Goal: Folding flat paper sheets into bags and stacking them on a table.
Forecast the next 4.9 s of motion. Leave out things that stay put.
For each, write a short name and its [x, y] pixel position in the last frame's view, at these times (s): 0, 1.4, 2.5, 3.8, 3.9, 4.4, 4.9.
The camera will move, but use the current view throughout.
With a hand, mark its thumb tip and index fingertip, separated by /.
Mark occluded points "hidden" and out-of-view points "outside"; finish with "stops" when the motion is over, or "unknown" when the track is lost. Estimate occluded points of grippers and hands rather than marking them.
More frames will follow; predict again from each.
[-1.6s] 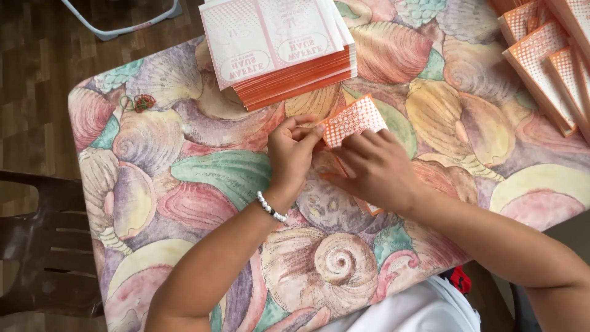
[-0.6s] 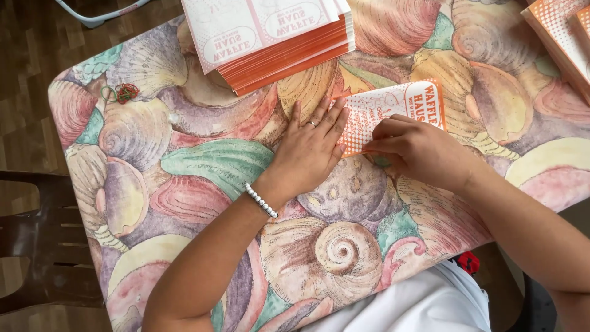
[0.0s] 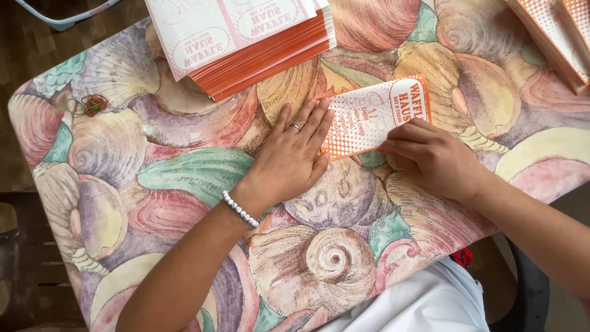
folded orange and white paper bag: [373, 118] [369, 121] [371, 120] [378, 121] [389, 126] [314, 119] [379, 171]
left hand: [327, 156]/[332, 113] [331, 159]/[333, 110] [331, 158]/[333, 111] [338, 107]/[333, 105] [352, 112]/[349, 109] [272, 116]/[270, 115] [357, 160]/[325, 170]
right hand: [390, 150]/[381, 147] [372, 125]/[358, 110] [393, 162]/[387, 157] [423, 87]/[426, 93] [417, 80]/[425, 50] [576, 24]/outside [367, 153]/[403, 154]

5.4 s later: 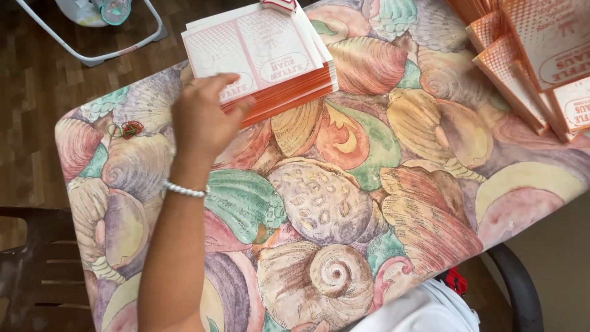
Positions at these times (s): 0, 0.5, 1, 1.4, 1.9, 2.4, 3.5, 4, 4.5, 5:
flat Waffle Haus printed paper sheets: [251, 51] [243, 55] [243, 51] [245, 57] [244, 61] [250, 58] [250, 63] [253, 67] [252, 58] [249, 44]
left hand: [255, 102]/[239, 83] [243, 96]/[252, 94] [218, 82]/[214, 79] [216, 82]/[208, 75] [230, 86]/[206, 76] [226, 86]/[220, 83] [226, 85]/[222, 84] [220, 80]/[219, 79] [222, 87]/[221, 81] [208, 70]/[209, 75]
right hand: [530, 34]/[518, 39] [277, 83]/[262, 43] [260, 72]/[255, 70] [259, 82]/[263, 78] [256, 84]/[268, 79] [260, 73]/[265, 71] [257, 79]/[263, 76] [258, 88]/[268, 84] [283, 39]/[268, 36] [288, 36]/[274, 34]

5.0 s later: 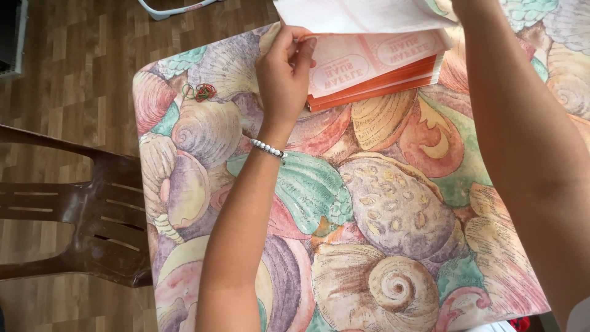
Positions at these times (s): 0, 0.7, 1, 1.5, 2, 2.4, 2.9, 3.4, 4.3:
flat Waffle Haus printed paper sheets: [358, 13] [432, 21] [493, 97] [516, 107] [507, 108] [501, 106] [506, 109] [527, 119] [483, 104]
left hand: [312, 38]/[311, 44] [339, 59]/[349, 51] [422, 143]/[423, 121] [461, 123]/[447, 101] [433, 115]/[426, 115] [430, 115]/[413, 91] [436, 114]/[429, 97] [433, 115]/[426, 102] [411, 109]/[408, 101]
right hand: [410, 8]/[390, 4] outside/[464, 10] [545, 99]/[540, 77] [568, 119]/[576, 97] [553, 124]/[571, 103] [544, 125]/[564, 106] [545, 126]/[566, 106] [582, 101]/outside [527, 119]/[536, 98]

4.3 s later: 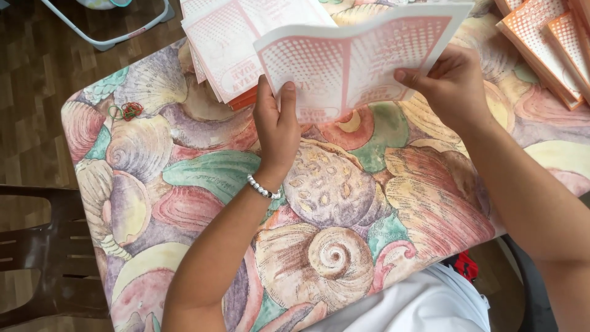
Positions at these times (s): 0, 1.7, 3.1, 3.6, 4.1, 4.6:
flat Waffle Haus printed paper sheets: [352, 69] [352, 79] [369, 179] [362, 96] [361, 82] [364, 81]
left hand: [288, 84]/[289, 78] [297, 89]/[299, 76] [311, 132]/[315, 127] [292, 101]/[300, 95] [292, 104]/[291, 85] [299, 107]/[301, 96]
right hand: [396, 77]/[398, 57] [335, 75]/outside [349, 129]/[354, 131] [411, 75]/[479, 17] [395, 85]/[403, 67] [392, 94]/[399, 65]

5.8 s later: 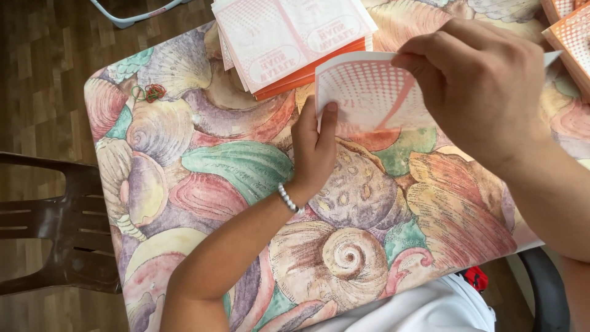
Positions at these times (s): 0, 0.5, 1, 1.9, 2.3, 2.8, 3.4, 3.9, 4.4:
flat Waffle Haus printed paper sheets: [401, 94] [404, 191] [399, 178] [403, 178] [403, 177] [406, 180] [405, 183] stops
left hand: [333, 107]/[340, 112] [316, 139]/[319, 134] [334, 141]/[337, 138] [337, 143]/[350, 137] [352, 140]/[334, 147] [350, 141]/[341, 143] [348, 159]/[364, 139] stops
right hand: [396, 45]/[410, 55] [378, 134]/[377, 129] [375, 130]/[371, 127] [390, 144]/[376, 135] [388, 145]/[382, 139] [393, 144]/[362, 134] [393, 148]/[372, 136] [403, 143]/[407, 141] [422, 141]/[416, 136]

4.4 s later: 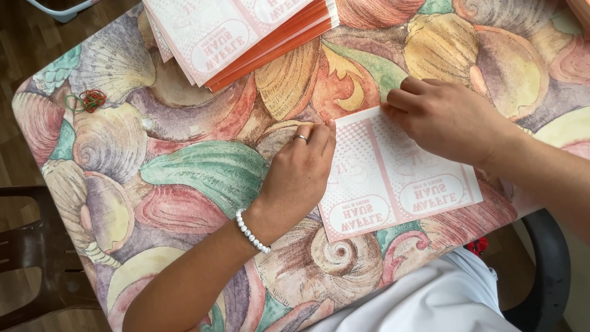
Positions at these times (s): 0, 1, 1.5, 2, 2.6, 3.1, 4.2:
flat Waffle Haus printed paper sheets: [383, 168] [385, 169] [388, 168] [382, 167] [382, 168] [387, 161] [436, 121]
left hand: [316, 149]/[332, 123] [349, 152]/[356, 113] [353, 136]/[384, 106] [319, 152]/[337, 123] [321, 141]/[328, 129] [394, 130]/[381, 110] [382, 127]/[374, 132]
right hand: [401, 114]/[394, 109] [431, 107]/[424, 102] [450, 104]/[445, 102] [445, 109]/[441, 102] [440, 108]/[438, 104] [454, 88]/[440, 84] [347, 26]/[358, 30]

